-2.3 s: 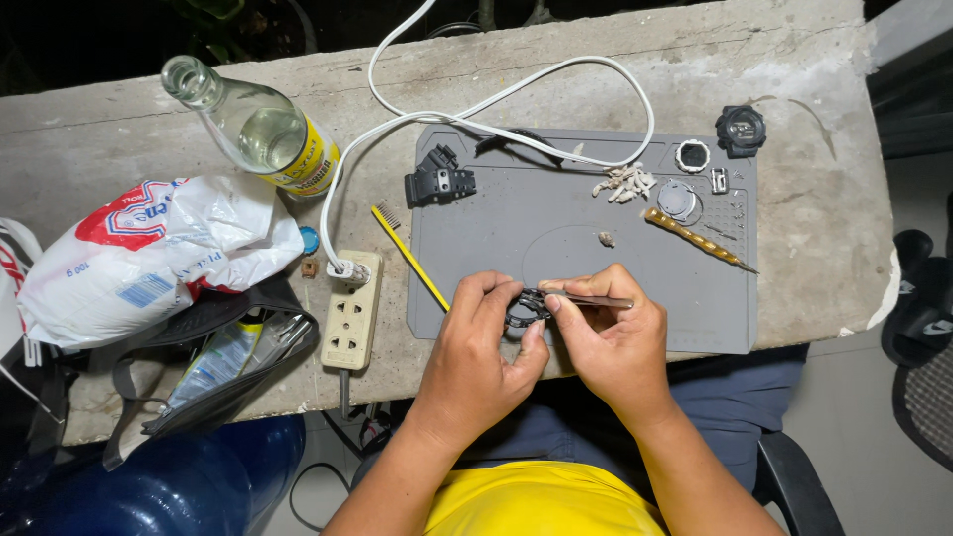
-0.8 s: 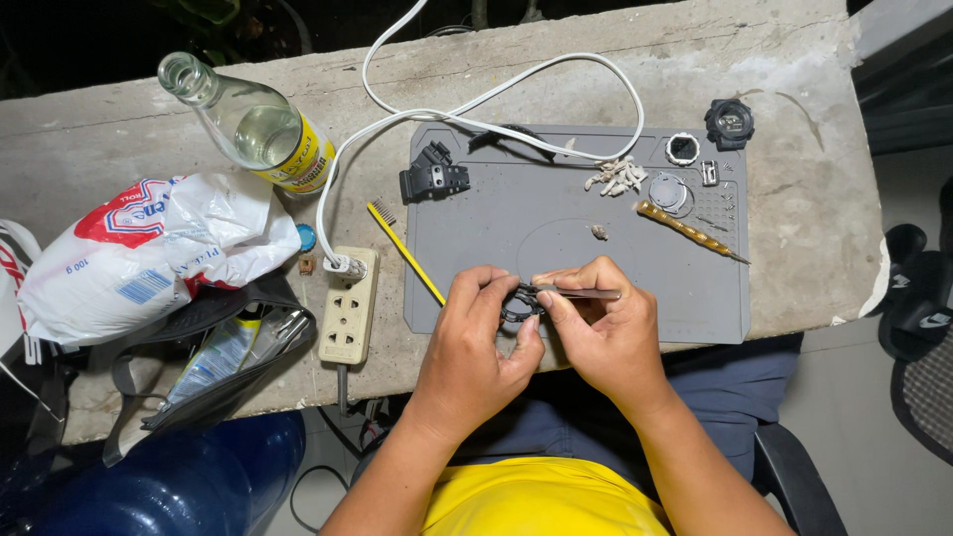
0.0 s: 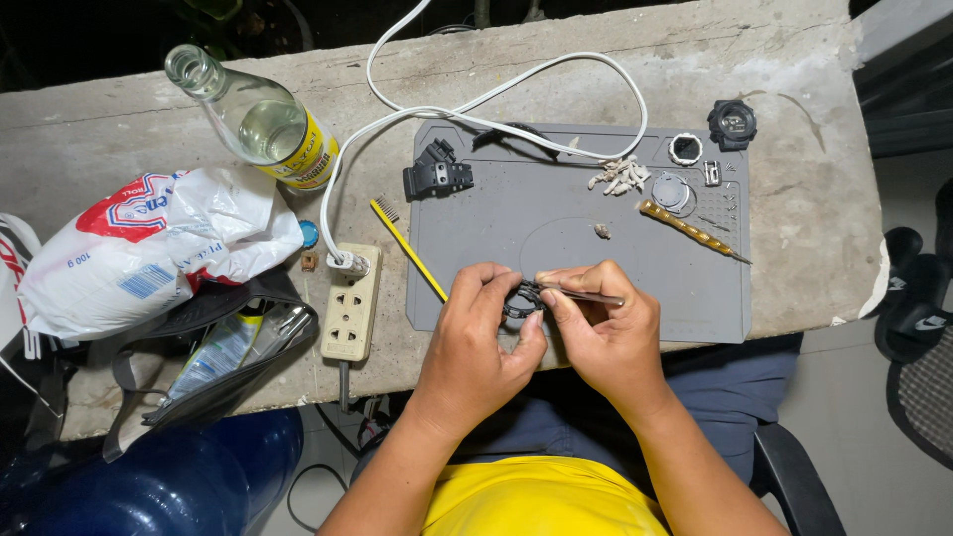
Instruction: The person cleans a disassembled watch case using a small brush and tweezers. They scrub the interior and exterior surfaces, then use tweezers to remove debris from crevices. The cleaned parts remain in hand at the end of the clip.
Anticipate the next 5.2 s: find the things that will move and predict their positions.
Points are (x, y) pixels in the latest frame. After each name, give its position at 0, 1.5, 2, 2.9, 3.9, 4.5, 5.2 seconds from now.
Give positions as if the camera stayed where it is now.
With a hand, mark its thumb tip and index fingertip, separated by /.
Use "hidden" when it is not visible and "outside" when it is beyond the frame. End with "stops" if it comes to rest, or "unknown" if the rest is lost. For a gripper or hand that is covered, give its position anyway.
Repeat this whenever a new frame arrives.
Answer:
left hand: (533, 316)/(519, 275) (533, 316)/(518, 273) (532, 315)/(517, 273) (533, 316)/(518, 273) (533, 315)/(518, 272) (532, 318)/(518, 271) (528, 327)/(503, 257)

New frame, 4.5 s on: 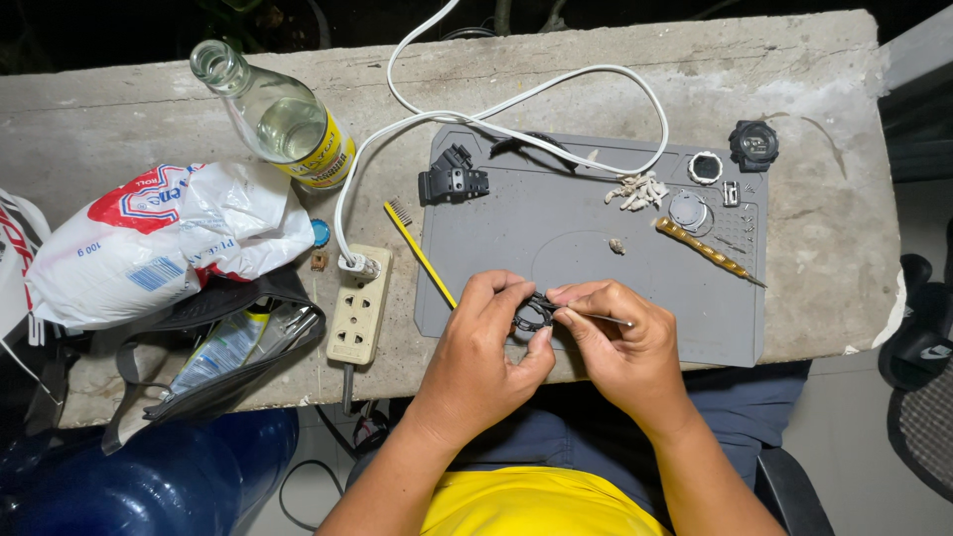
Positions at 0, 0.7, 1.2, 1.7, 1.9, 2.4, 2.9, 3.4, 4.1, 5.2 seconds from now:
left hand: (542, 332)/(531, 283) (537, 341)/(516, 268) (527, 333)/(504, 271) (527, 340)/(514, 275) (523, 346)/(528, 277) (536, 331)/(529, 269) (553, 348)/(521, 283) (557, 354)/(521, 281) (560, 348)/(525, 279) (558, 346)/(525, 281)
right hand: (553, 304)/(569, 316) (553, 308)/(568, 318) (550, 306)/(560, 316) (569, 311)/(578, 308) (558, 315)/(563, 307) (560, 316)/(563, 310) (569, 306)/(577, 300) (559, 300)/(572, 296) (553, 303)/(564, 296) (548, 296)/(557, 296)

